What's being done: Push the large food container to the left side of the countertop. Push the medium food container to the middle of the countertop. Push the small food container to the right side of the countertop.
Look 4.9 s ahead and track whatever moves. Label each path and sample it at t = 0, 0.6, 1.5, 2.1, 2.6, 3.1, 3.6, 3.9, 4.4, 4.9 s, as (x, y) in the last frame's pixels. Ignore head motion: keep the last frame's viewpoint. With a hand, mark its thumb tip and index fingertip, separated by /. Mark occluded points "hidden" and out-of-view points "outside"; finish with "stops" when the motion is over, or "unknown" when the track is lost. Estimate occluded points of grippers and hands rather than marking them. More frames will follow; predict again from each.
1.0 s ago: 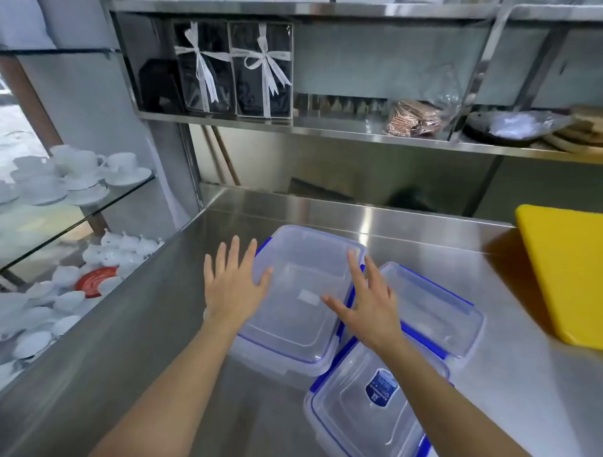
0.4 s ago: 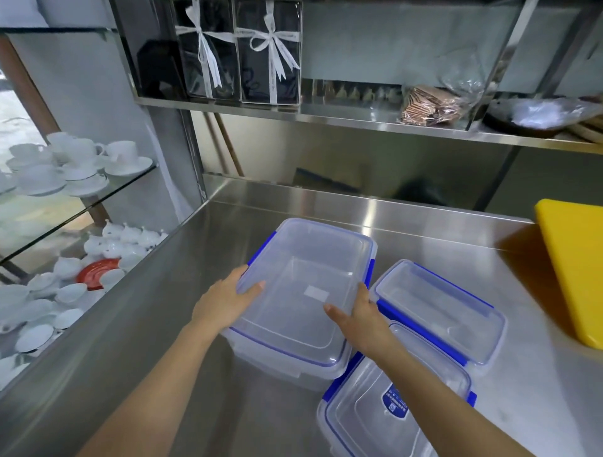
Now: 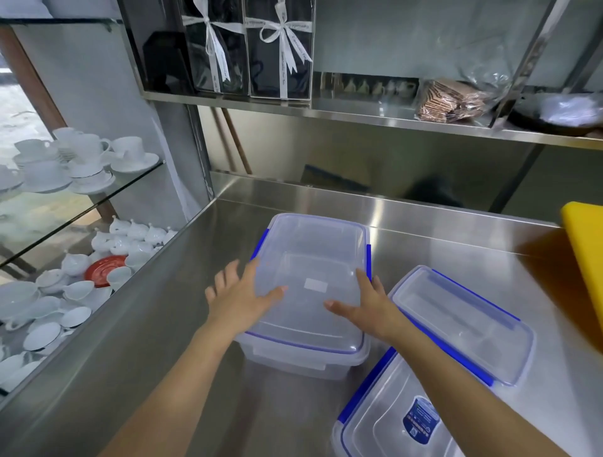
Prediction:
large clear food container with blue clips: (309, 292) (306, 252) (298, 237) stops
narrow clear food container with blue clips: (464, 326) (464, 326) (464, 326) (452, 316) (445, 314) (430, 295) (406, 241) stops
clear food container with blue label: (410, 416) (410, 416) (410, 416) (410, 416) (410, 416) (410, 416) (410, 416) (410, 416) (410, 416) (373, 441)
left hand: (285, 285)/(259, 252) (286, 303)/(295, 255) (380, 302)/(374, 308) (450, 333)/(431, 324) (439, 350)/(417, 284) (419, 348)/(420, 282) (393, 267)/(390, 243) (401, 269)/(393, 243) (410, 334)/(394, 306) (384, 407)/(378, 388)
right hand: (324, 301)/(349, 267) (331, 304)/(339, 247) (416, 282)/(419, 252) (448, 301)/(470, 285) (457, 354)/(459, 291) (450, 357)/(444, 280) (416, 275)/(424, 244) (416, 271)/(427, 245) (434, 318)/(447, 296) (438, 413)/(446, 419)

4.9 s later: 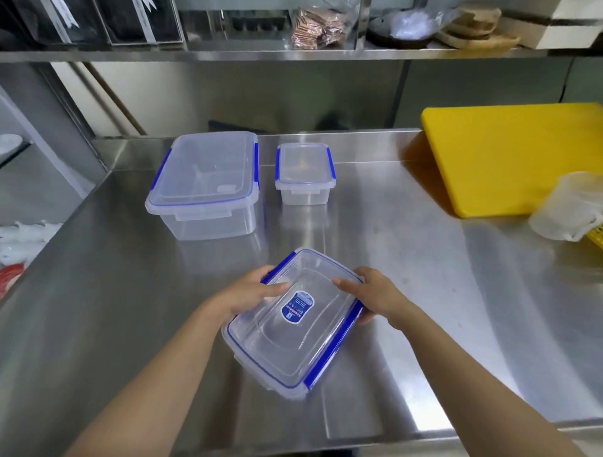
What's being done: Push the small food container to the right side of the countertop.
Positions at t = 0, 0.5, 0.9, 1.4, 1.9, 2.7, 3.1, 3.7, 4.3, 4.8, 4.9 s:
narrow clear food container with blue clips: (305, 172) (305, 172) (305, 172) (305, 172) (305, 172) (305, 172) (305, 172) (308, 169) (319, 167) stops
clear food container with blue label: (296, 318) (331, 296) (357, 271) (385, 203) (373, 164) (409, 164) stops
left hand: (293, 286)/(290, 278) (328, 302)/(287, 271) (345, 334)/(312, 249) (366, 234)/(357, 213) (375, 191)/(353, 171) (407, 185)/(393, 172) (386, 161)/(373, 150) (306, 170)/(285, 165) (311, 162)/(285, 152) (204, 157)/(183, 149) (194, 165)/(168, 159)
right hand: (333, 278)/(342, 282) (345, 338)/(353, 267) (369, 331)/(379, 256) (388, 239)/(403, 199) (379, 192)/(390, 159) (418, 186)/(430, 162) (394, 165)/(405, 143) (317, 184)/(325, 161) (325, 173)/(334, 150) (264, 178)/(279, 167) (252, 177)/(267, 167)

